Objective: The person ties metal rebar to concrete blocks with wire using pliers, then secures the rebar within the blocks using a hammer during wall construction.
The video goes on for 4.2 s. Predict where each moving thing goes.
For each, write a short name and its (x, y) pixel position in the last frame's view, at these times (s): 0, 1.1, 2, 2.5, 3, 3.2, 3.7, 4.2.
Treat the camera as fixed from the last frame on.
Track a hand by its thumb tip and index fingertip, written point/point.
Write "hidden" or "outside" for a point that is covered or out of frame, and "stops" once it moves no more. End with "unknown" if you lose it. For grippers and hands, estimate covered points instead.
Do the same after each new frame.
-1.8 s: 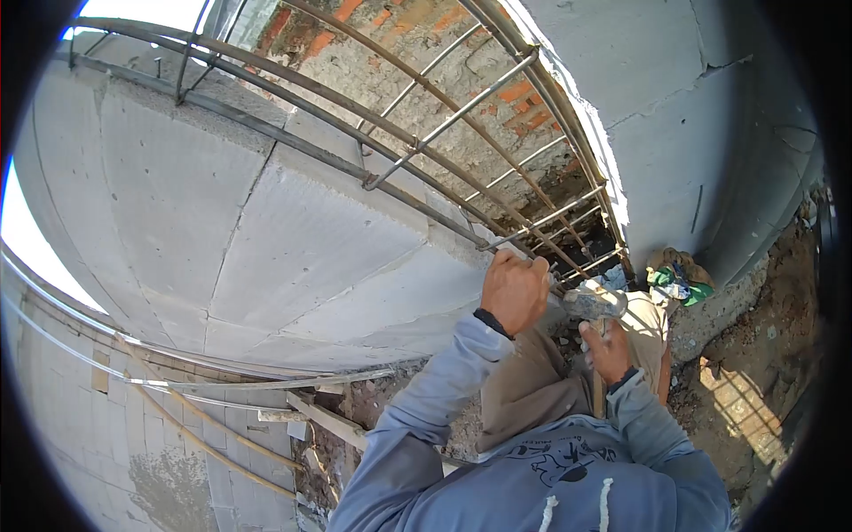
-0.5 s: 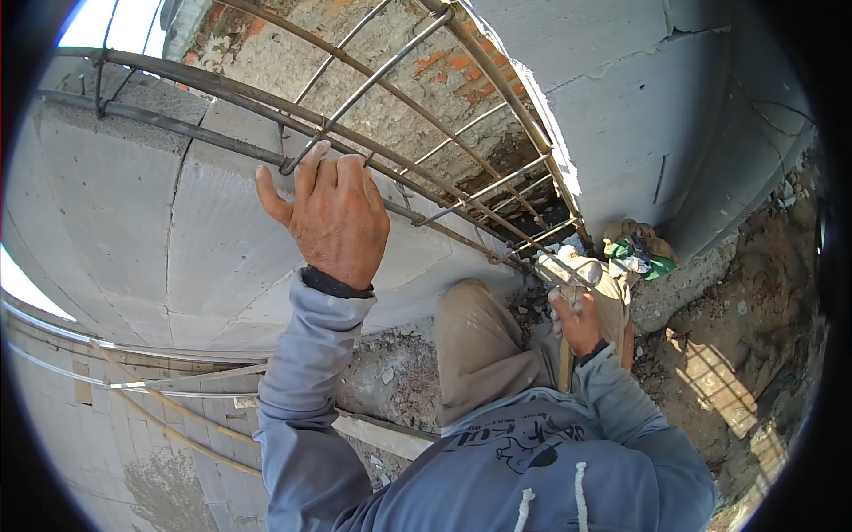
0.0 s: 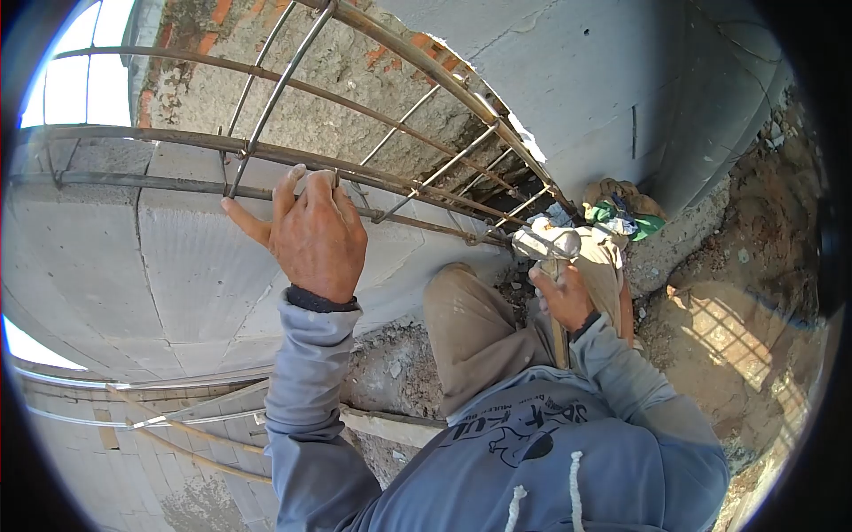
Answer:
small sledgehammer with wooden handle: (550, 258) (545, 261) (527, 258) (534, 250) (477, 192) (456, 169) (429, 194) (434, 206)
short steel pin: (337, 178) (366, 192) (338, 190) (353, 192) hidden hidden hidden hidden
left hand: (337, 188)/(333, 176) (364, 197)/(361, 197) (368, 205)/(365, 208) (373, 206)/(368, 211) (374, 211)/(372, 217) stops
right hand: (531, 279)/(539, 278) (528, 276)/(536, 273) (512, 276)/(521, 279) (520, 261)/(525, 275) (456, 218)/(452, 224) (440, 209)/(429, 178) (404, 202)/(405, 198) (407, 190)/(405, 181)

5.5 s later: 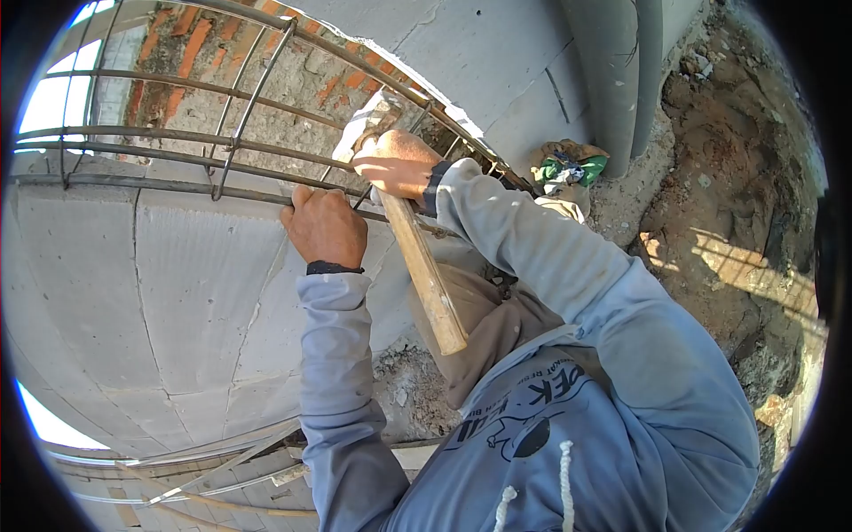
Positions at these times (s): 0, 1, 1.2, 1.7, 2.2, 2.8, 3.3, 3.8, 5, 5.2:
small sledgehammer with wooden handle: (389, 186) (397, 156) (397, 157) (400, 182) (394, 185) (399, 186) (399, 187) (405, 186) (397, 183) (396, 179)
left hand: (339, 209)/(342, 211) (341, 201)/(338, 208) (342, 203)/(339, 207) (340, 203)/(333, 196) (341, 205)/(324, 185) (337, 212)/(327, 184) (335, 210)/(324, 182) (337, 210)/(315, 173) stops
right hand: (360, 179)/(363, 176) (398, 194)/(401, 190) (394, 185)/(401, 185) (378, 186)/(386, 188) (365, 181)/(351, 176) (372, 175)/(368, 169) (369, 180)/(361, 179) (376, 172)/(365, 167) (367, 171)/(367, 169) (367, 179)/(363, 177)

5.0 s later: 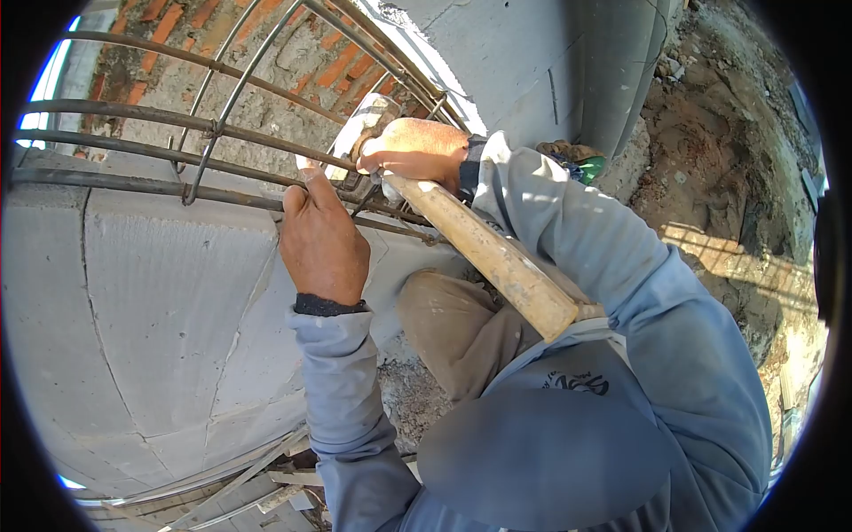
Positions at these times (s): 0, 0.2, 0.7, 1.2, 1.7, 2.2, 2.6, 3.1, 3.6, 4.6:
small sledgehammer with wooden handle: (406, 184) (405, 179) (401, 120) (471, 184) (444, 168) (400, 144) (387, 205) (331, 190) (353, 191) (351, 194)
left hand: (334, 215)/(311, 173) (336, 214)/(313, 172) (368, 235)/(349, 195) (398, 232)/(386, 213) (342, 221)/(342, 184) (343, 221)/(339, 189) (339, 222)/(342, 184) (354, 223)/(359, 192) (376, 222)/(390, 196) (321, 224)/(363, 174)
right hand: (373, 169)/(368, 168) (372, 178)/(363, 177) (424, 167)/(422, 154) (460, 202)/(453, 186) (435, 197)/(436, 203) (405, 181)/(391, 168) (388, 234)/(379, 205) (346, 209)/(357, 188) (352, 210)/(374, 193) (371, 238)/(372, 232)

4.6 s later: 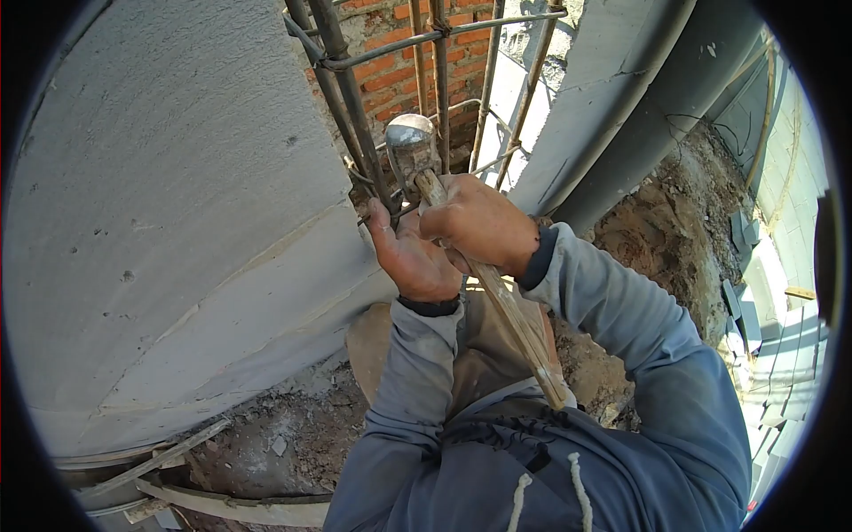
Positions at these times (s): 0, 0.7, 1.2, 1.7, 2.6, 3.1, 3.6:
right hand: (436, 240)/(433, 235) (439, 240)/(437, 234) (446, 236)/(438, 223) (445, 241)/(436, 233) (434, 217)/(433, 197) (440, 213)/(443, 198) (440, 220)/(447, 213)

